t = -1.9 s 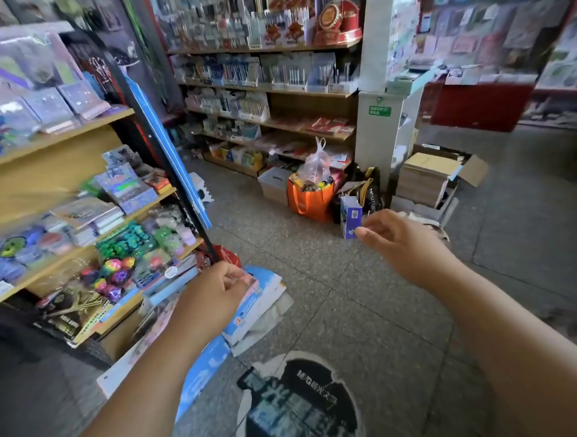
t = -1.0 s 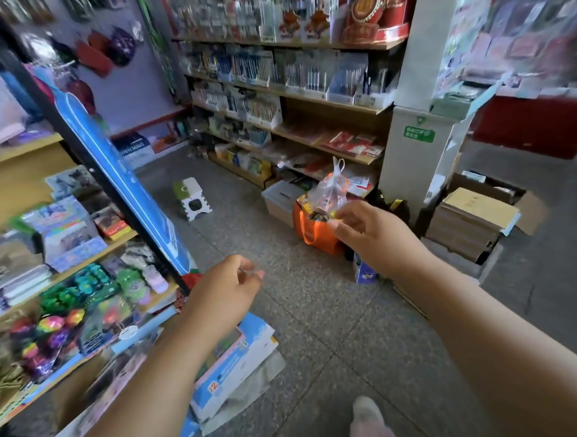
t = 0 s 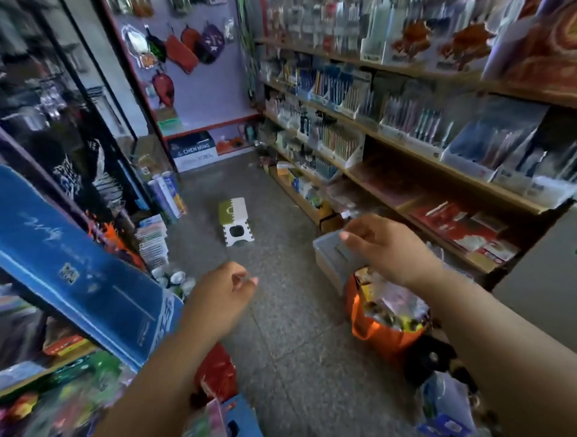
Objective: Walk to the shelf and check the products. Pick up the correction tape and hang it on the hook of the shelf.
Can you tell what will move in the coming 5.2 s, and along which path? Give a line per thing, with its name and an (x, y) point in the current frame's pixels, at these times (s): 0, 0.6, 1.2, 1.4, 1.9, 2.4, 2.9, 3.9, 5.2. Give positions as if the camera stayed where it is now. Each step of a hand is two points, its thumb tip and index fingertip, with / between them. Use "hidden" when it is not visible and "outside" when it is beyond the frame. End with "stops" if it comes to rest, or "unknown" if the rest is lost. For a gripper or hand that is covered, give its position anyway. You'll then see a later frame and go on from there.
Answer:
left hand: (255, 276)/(248, 274) (231, 177)/(225, 182) (209, 142)/(204, 146) (190, 134)/(187, 137) (159, 124)/(156, 128) (131, 119)/(129, 122) (102, 118)/(103, 120) (75, 120)/(73, 124) (147, 215)/(145, 218)
right hand: (341, 232)/(345, 234) (283, 146)/(287, 151) (242, 117)/(245, 122) (220, 110)/(223, 114) (180, 101)/(183, 103) (142, 97)/(146, 102) (115, 104)/(119, 109) (74, 107)/(70, 111) (133, 198)/(128, 202)

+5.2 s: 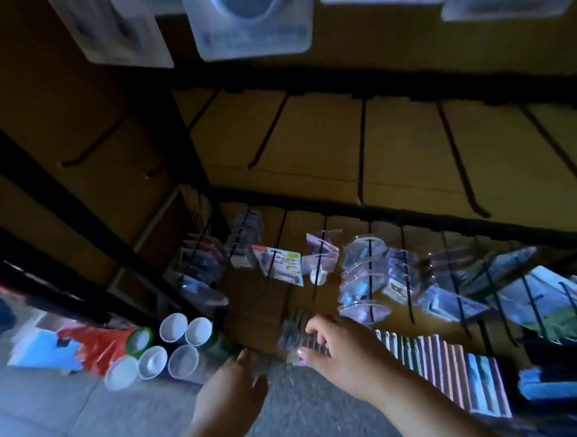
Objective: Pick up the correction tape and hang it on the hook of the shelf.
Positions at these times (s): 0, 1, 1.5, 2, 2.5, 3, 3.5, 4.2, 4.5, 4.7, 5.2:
pale blue correction tape pack: hidden (284, 337) (284, 337) (284, 337) (284, 337) (285, 334) (269, 361) (261, 359) (259, 359) (259, 361) (256, 365)
pale blue correction tape pack: hidden (290, 342) (290, 342) (290, 342) (290, 342) (290, 342) (290, 342) (288, 331) (286, 335) (287, 339) (275, 373)
left hand: (265, 364)/(262, 356) (265, 361)/(259, 353) (264, 393)/(259, 387) (266, 376)/(261, 374) (266, 363)/(261, 361) (263, 365)/(261, 367) (270, 364)/(269, 362) (262, 359)/(260, 358) (261, 359)/(258, 357) (262, 361)/(256, 359) (261, 367)/(267, 364)
right hand: (295, 345)/(301, 326) (297, 349)/(304, 339) (299, 361)/(311, 361) (289, 341)/(297, 349) (289, 330)/(293, 332) (290, 332)/(292, 334) (282, 357)/(284, 365) (295, 317)/(294, 321) (297, 324)/(295, 330) (300, 331)/(301, 341) (291, 350)/(293, 359)

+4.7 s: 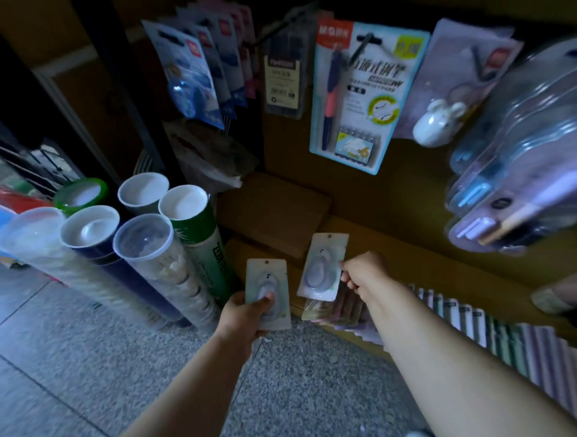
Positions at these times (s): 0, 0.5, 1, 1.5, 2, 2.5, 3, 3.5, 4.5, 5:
pale blue correction tape pack: (268, 294) (275, 261) (216, 189) outside outside outside outside outside outside outside
left hand: (275, 292)/(265, 290) (287, 269)/(296, 272) (233, 211)/(241, 207) outside outside outside unknown
right hand: (340, 266)/(342, 276) (345, 260)/(350, 271) (275, 210)/(278, 210) outside unknown

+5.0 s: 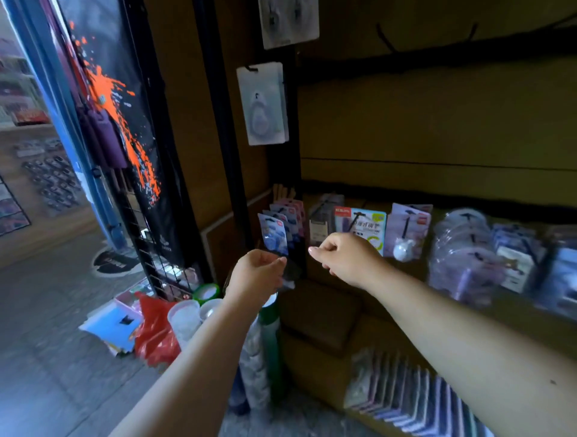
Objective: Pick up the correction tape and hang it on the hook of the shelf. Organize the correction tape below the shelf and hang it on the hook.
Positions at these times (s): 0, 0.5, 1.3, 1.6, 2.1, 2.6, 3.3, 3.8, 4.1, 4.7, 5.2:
beige correction tape pack: (359, 378) (359, 378) (359, 378) (358, 373) (347, 364) (326, 382) (316, 393) (309, 363) (307, 368) (293, 384) (306, 364)
pink correction tape pack: (373, 383) (373, 383) (373, 383) (373, 383) (373, 383) (373, 383) (364, 365) (337, 375) (334, 382) (320, 399) (316, 374)
beige correction tape pack: hidden hidden (376, 349) (376, 349) (376, 349) (376, 349) (376, 349) (376, 349) (376, 349) (366, 364) (348, 359)
left hand: (283, 257)/(284, 267) (322, 327)/(321, 334) (330, 371)/(333, 372) (326, 376)/(327, 377) (336, 373)/(331, 380) (325, 386)/(324, 386) (316, 391)/(313, 390) (333, 378)/(335, 371) (330, 383)/(333, 378) (318, 398)/(317, 394) (328, 383)/(330, 374)
right hand: (308, 245)/(320, 259) (353, 321)/(365, 340) (377, 372)/(378, 381) (366, 379)/(372, 387) (364, 378)/(366, 383) (378, 371)/(386, 389) (381, 374)/(382, 377) (362, 379)/(366, 385) (386, 374)/(391, 389) (386, 387)/(387, 393) (373, 385)/(375, 386)

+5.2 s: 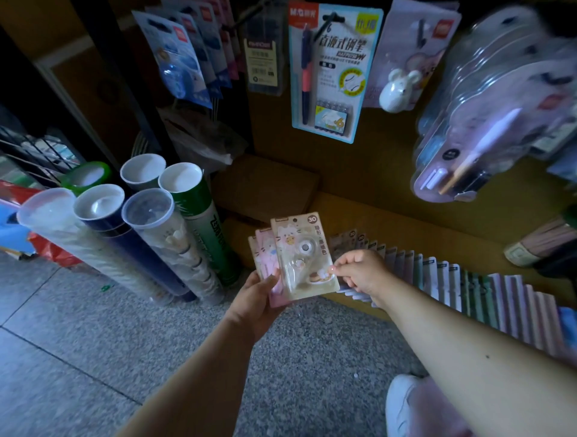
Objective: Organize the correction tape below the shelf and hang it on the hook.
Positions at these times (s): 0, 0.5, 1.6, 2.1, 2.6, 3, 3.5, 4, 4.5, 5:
beige correction tape pack: (254, 255) (258, 247) (253, 260) (242, 265) (240, 265) (249, 259) (245, 261) (241, 264) (236, 267) (228, 252)
pink correction tape pack: (268, 261) (266, 251) hidden hidden hidden (255, 252) (253, 256) (250, 261) (248, 265) hidden
beige correction tape pack: (305, 255) (296, 251) (284, 259) (274, 264) (273, 265) (263, 257) (259, 258) (255, 259) (251, 260) (241, 257)
beige correction tape pack: (343, 243) (343, 243) (334, 257) (332, 258) (322, 239) (296, 256) (289, 261) (291, 265) (277, 270) (261, 261)
purple correction tape pack: (361, 241) (361, 241) (361, 241) (361, 241) (361, 241) (361, 241) (361, 241) (341, 258) (330, 237) (314, 252)
left hand: (280, 274)/(283, 262) (276, 261)/(291, 254) (283, 275)/(284, 265) (274, 280)/(274, 270) (278, 275)/(270, 266) (284, 272)/(277, 261) (290, 270)/(286, 258) (289, 276)/(291, 264) (279, 274)/(265, 269) (276, 265)/(264, 255)
right hand: (331, 271)/(334, 273) (322, 264)/(326, 265) (351, 263)/(355, 272) (342, 264)/(353, 273) (342, 258)/(343, 259) (320, 267)/(327, 267) (349, 244)/(350, 253) (358, 259)/(366, 269) (348, 244)/(350, 245) (333, 245)/(339, 250)

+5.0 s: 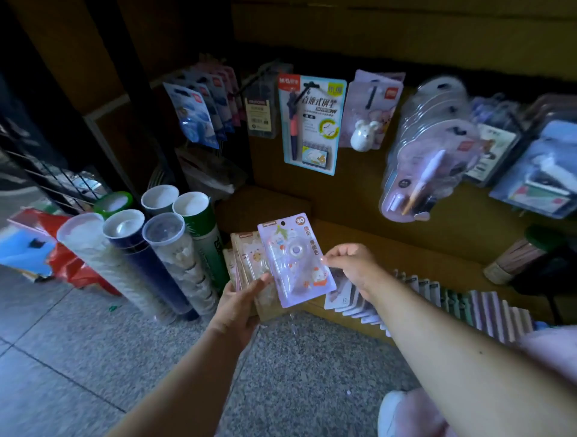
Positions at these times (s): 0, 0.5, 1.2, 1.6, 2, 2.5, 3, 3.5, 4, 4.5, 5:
beige correction tape pack: (229, 268) (197, 248) (86, 111) outside outside outside outside outside outside outside outside
pink correction tape pack: hidden hidden hidden (45, 7) outside (50, 5) outside outside outside outside outside
beige correction tape pack: (240, 266) (212, 246) (110, 113) hidden hidden hidden hidden hidden outside outside outside
beige correction tape pack: (257, 273) (233, 254) (157, 128) (151, 20) (148, 7) (144, 26) (143, 17) outside outside outside outside
purple correction tape pack: (296, 259) (277, 245) (228, 56) outside outside outside outside outside hidden hidden hidden
left hand: (270, 278)/(260, 271) (254, 262)/(250, 244) (182, 133)/(176, 126) (136, 23)/(153, 30) (136, 1)/(150, 4) (135, 15)/(153, 27) (128, 7)/(148, 16) outside outside outside outside
right hand: (318, 261)/(323, 265) (290, 236)/(284, 241) (268, 86)/(263, 75) outside outside outside outside outside outside outside outside

